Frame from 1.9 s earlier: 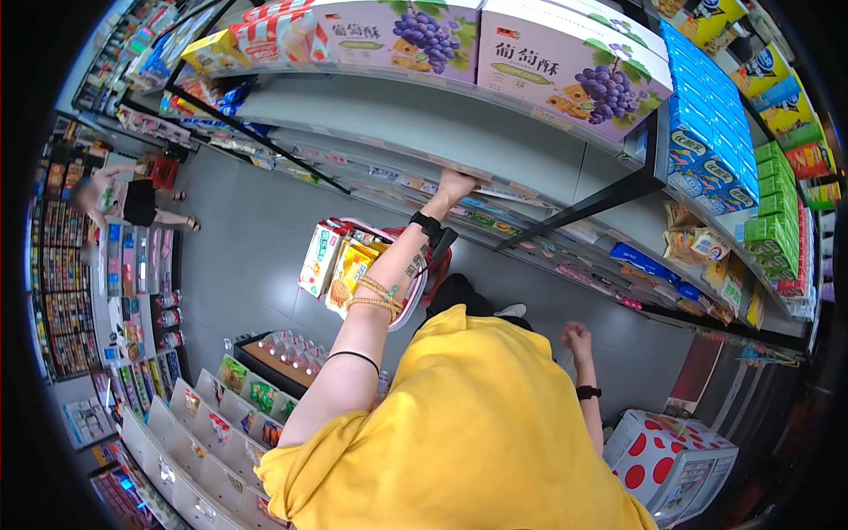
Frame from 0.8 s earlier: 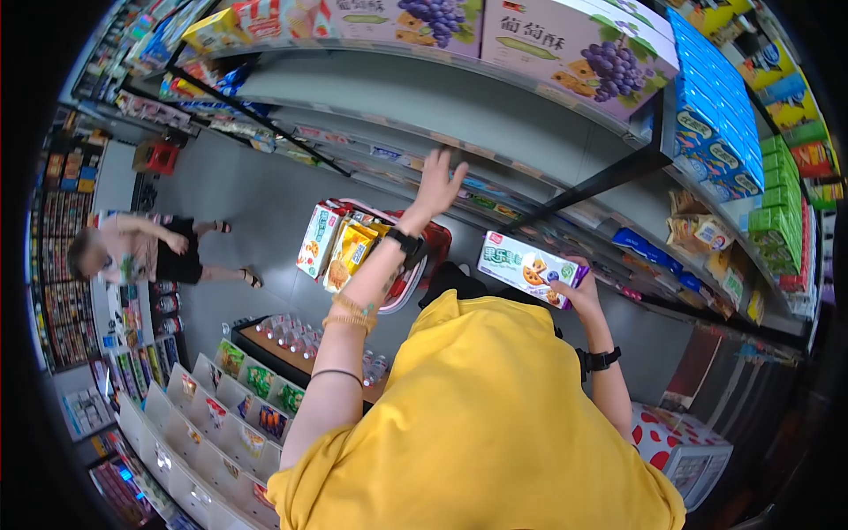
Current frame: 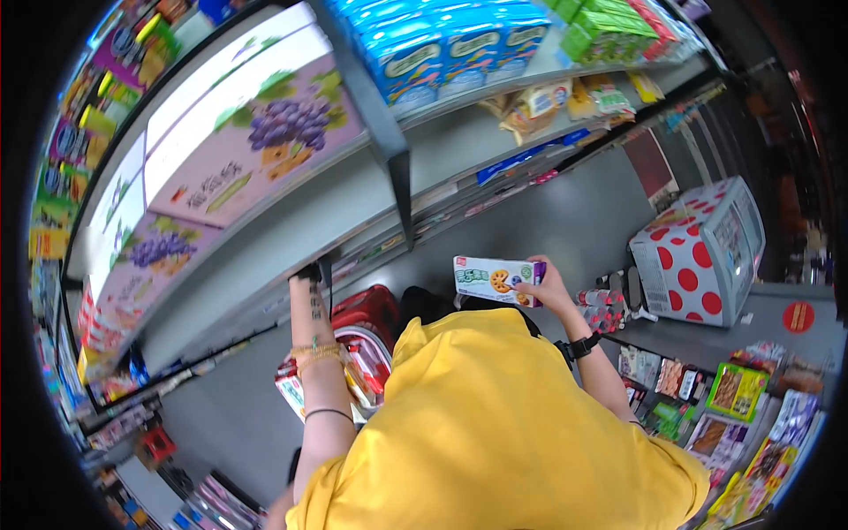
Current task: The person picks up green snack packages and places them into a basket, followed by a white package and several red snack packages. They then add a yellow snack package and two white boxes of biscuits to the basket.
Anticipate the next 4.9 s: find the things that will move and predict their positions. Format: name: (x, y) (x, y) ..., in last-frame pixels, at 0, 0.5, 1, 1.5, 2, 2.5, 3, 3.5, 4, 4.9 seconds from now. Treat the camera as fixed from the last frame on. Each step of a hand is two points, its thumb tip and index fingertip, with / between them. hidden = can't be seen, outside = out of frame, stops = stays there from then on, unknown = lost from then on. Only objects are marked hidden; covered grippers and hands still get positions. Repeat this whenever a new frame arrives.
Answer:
white and purple biscuit box: (498, 281) (475, 273) (441, 273) (411, 311) (402, 311) (442, 326) (497, 359) (472, 403) (422, 436) (370, 382)
white and purple biscuit box: hidden hidden (308, 272) (336, 311) (376, 307) (414, 329) (481, 366) hidden hidden (358, 384)
left hand: (312, 232)/(300, 224) (298, 221)/(295, 218) (292, 280)/(285, 267) (321, 351)/(314, 329) (350, 350)/(346, 324) (385, 352)/(384, 328) (449, 394)/(445, 373) (455, 428)/(444, 414) (411, 457)/(405, 444) (384, 403)/(378, 404)
right hand: (518, 287)/(529, 264) (496, 282)/(504, 252) (463, 287)/(461, 248) (439, 307)/(422, 267) (427, 301)/(419, 262) (475, 310)/(460, 271) (519, 340)/(495, 308) (487, 385)/(474, 363) (427, 422)/(421, 399) (354, 369)/(346, 354)

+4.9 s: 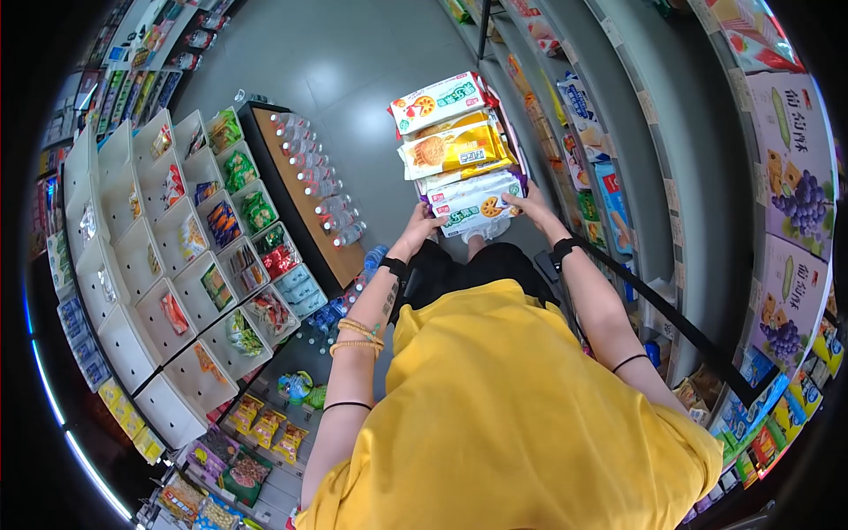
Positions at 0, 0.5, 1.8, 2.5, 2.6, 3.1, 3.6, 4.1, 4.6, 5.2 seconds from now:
left hand: (447, 219)/(433, 202) (444, 203)/(432, 205) (362, 226)/(356, 230) (388, 202)/(376, 199) (385, 208)/(375, 204) (388, 219)/(383, 214) (458, 226)/(434, 209) (490, 237)/(488, 221) (466, 242)/(456, 244) (431, 296)/(423, 297)
right hand: (504, 196)/(513, 182) (500, 179)/(527, 172) unknown

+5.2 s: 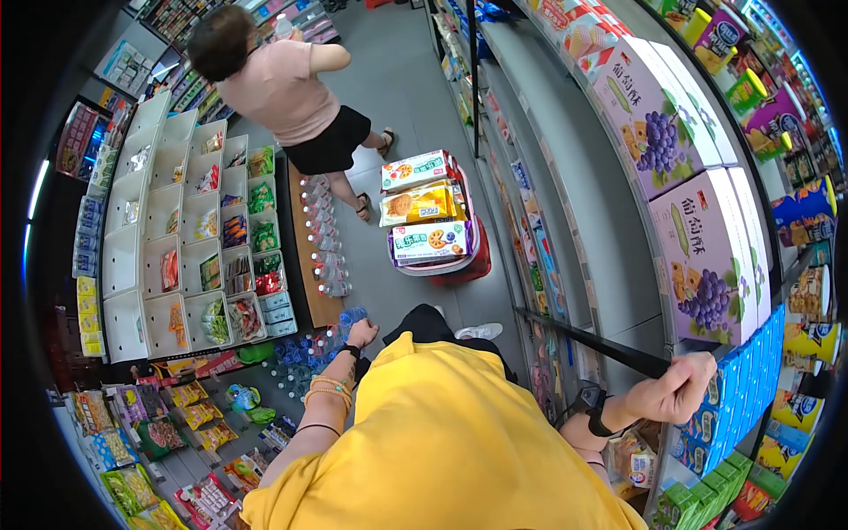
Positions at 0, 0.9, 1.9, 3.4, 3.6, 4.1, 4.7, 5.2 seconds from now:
left hand: (378, 326)/(371, 327) (316, 337)/(314, 336) (315, 315)/(313, 319) (350, 162)/(345, 168) (352, 165)/(351, 167) (339, 158)/(343, 154) (337, 171)/(339, 170) (349, 159)/(348, 163)
right hand: (691, 357)/(677, 362) (695, 339)/(687, 346) (700, 342)/(692, 347) (356, 309)/(353, 318) (346, 307)/(341, 313) (355, 291)/(350, 296) (355, 289)/(349, 294) (360, 297)/(350, 301)

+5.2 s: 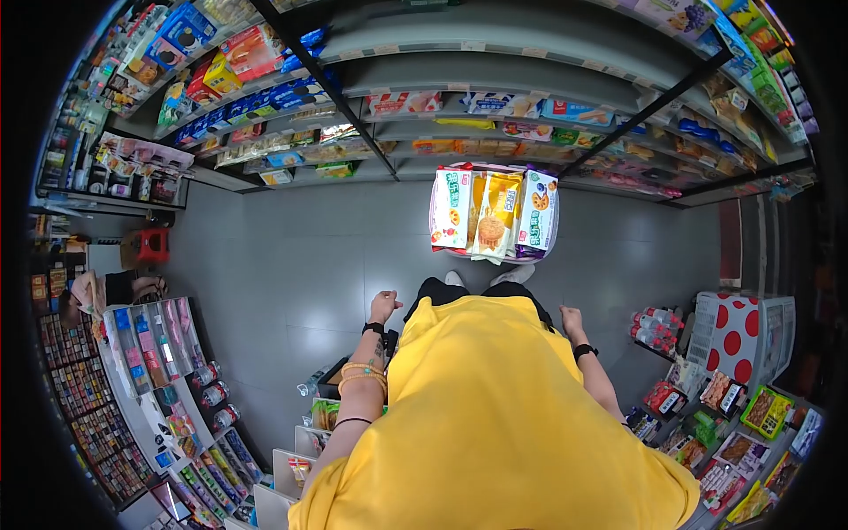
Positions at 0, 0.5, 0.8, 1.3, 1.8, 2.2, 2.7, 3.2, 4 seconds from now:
left hand: (395, 290)/(394, 295) (407, 307)/(386, 299) (389, 299)/(377, 299) (400, 310)/(390, 309) (397, 305)/(385, 302) (399, 303)/(387, 299) (397, 291)/(387, 286) (389, 298)/(380, 294) (394, 272)/(386, 268)
right hand: (560, 304)/(562, 317) (563, 303)/(561, 309) (552, 290)/(554, 295) (559, 285)/(561, 296) (563, 302)/(562, 308) (565, 290)/(563, 294) (727, 493)/(677, 518) (720, 492)/(665, 517) (559, 330)/(557, 334)

